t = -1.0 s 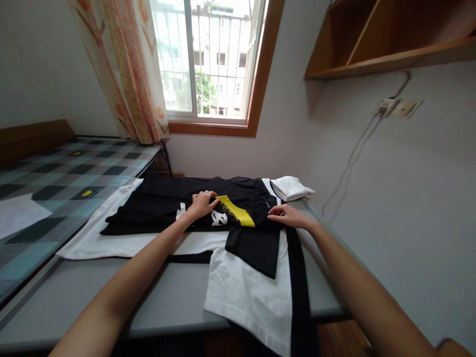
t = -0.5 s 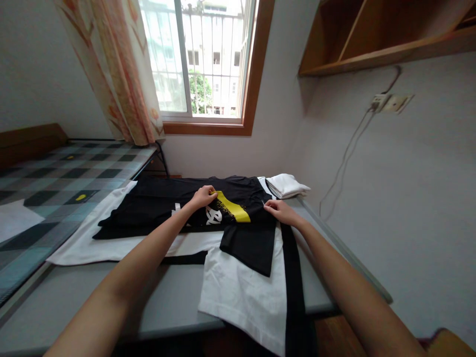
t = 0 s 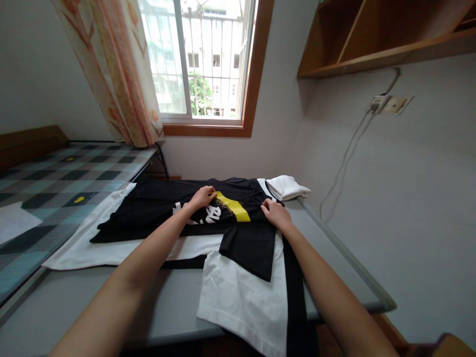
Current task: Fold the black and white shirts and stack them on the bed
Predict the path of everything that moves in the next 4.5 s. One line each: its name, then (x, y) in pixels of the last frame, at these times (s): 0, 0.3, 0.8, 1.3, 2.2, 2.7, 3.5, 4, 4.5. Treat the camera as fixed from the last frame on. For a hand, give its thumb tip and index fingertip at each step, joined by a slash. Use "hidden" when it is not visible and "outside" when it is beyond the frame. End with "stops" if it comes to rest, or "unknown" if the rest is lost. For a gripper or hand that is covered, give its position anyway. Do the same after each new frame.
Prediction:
left hand: (217, 194)/(216, 195) (187, 194)/(185, 197) (137, 201)/(137, 200) (138, 188)/(139, 186) (166, 209)/(166, 200) (129, 211)/(128, 208) (115, 219)/(112, 217) unknown
right hand: (262, 207)/(263, 208) (263, 208)/(264, 209) (220, 194)/(223, 194) (219, 188)/(219, 187) (245, 209)/(247, 200) (236, 220)/(232, 215) (268, 213)/(262, 210) (271, 212)/(265, 212) (269, 211)/(270, 214)

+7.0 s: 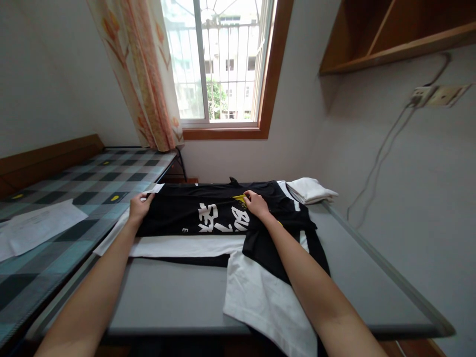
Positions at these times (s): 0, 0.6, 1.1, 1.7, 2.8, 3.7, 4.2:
left hand: (155, 194)/(152, 200) (157, 197)/(154, 195) (159, 199)/(158, 196) (164, 208)/(170, 203) (147, 232)/(153, 226) (160, 205)/(164, 201) (166, 200)/(165, 200)
right hand: (244, 197)/(244, 196) (244, 199)/(244, 198) (244, 201)/(246, 201) (276, 207)/(280, 209) (291, 208)/(297, 214) (272, 211)/(271, 211) (271, 214)/(270, 212)

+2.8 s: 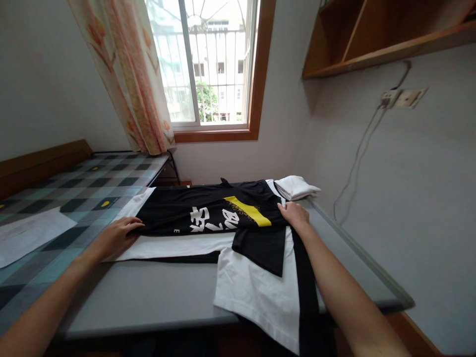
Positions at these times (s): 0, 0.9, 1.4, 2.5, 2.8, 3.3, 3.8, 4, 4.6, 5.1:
left hand: (138, 235)/(145, 229) (151, 208)/(156, 203) (158, 202)/(157, 203) (180, 207)/(179, 203) stops
right hand: (278, 204)/(284, 210) (260, 208)/(260, 208) (259, 211)/(258, 209) (250, 186)/(251, 182) (244, 182)/(247, 182) (247, 181)/(244, 179) (246, 183)/(241, 182) (247, 188)/(246, 188) (240, 190)/(237, 184) (236, 188)/(237, 184)

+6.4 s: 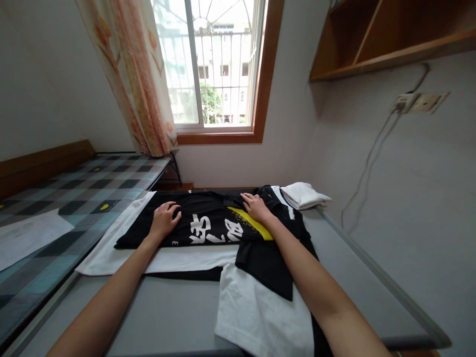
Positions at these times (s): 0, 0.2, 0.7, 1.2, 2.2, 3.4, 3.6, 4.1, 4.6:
left hand: (180, 212)/(181, 209) (191, 209)/(193, 204) (227, 199)/(224, 192) (228, 202)/(227, 192) (236, 209)/(240, 208) (240, 206)/(239, 206) (235, 205)/(235, 202) (202, 194)/(205, 190) (164, 199)/(168, 197)
right hand: (244, 203)/(241, 195) (243, 202)/(243, 194) (252, 204)/(250, 199) (252, 205)/(249, 206) (247, 204)/(239, 205) (241, 209)/(243, 214) (247, 206)/(244, 203) (253, 202)/(250, 203) (255, 198)/(255, 198)

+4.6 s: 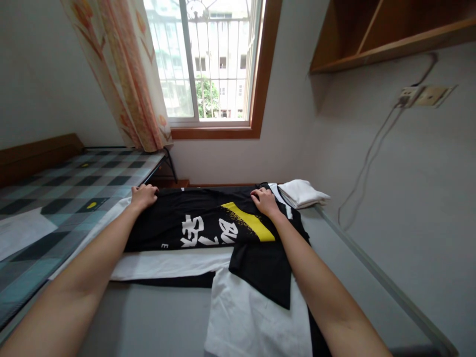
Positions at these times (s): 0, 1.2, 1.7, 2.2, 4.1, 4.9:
black T-shirt with white and yellow print: (209, 221) (207, 218) (209, 224) (209, 226) (200, 224) (201, 227)
left hand: (155, 197)/(159, 194) (133, 197)/(127, 197) (117, 231)/(118, 231) (113, 241)/(117, 238) (100, 209)/(103, 204) (205, 222)/(206, 218)
right hand: (252, 196)/(251, 196) (264, 185)/(260, 183) (278, 218)/(273, 216) (285, 220)/(277, 217) (262, 206)/(259, 198) (261, 217)/(259, 217)

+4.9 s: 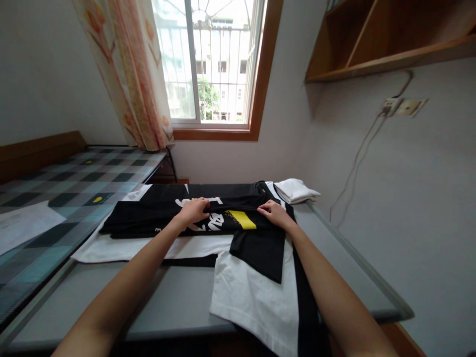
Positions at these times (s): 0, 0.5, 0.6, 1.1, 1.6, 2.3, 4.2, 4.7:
left hand: (208, 214)/(209, 211) (208, 208)/(210, 207) (207, 213)/(209, 212) (208, 214)/(212, 213) (207, 217)/(211, 216) (132, 218)/(145, 213) (118, 205)/(129, 198) (123, 201)/(123, 192)
right hand: (258, 210)/(257, 210) (263, 204)/(261, 204) (263, 211)/(259, 210) (267, 207)/(264, 206) (265, 217)/(264, 216) (266, 213)/(263, 211) (265, 219)/(261, 217) (266, 213)/(262, 212)

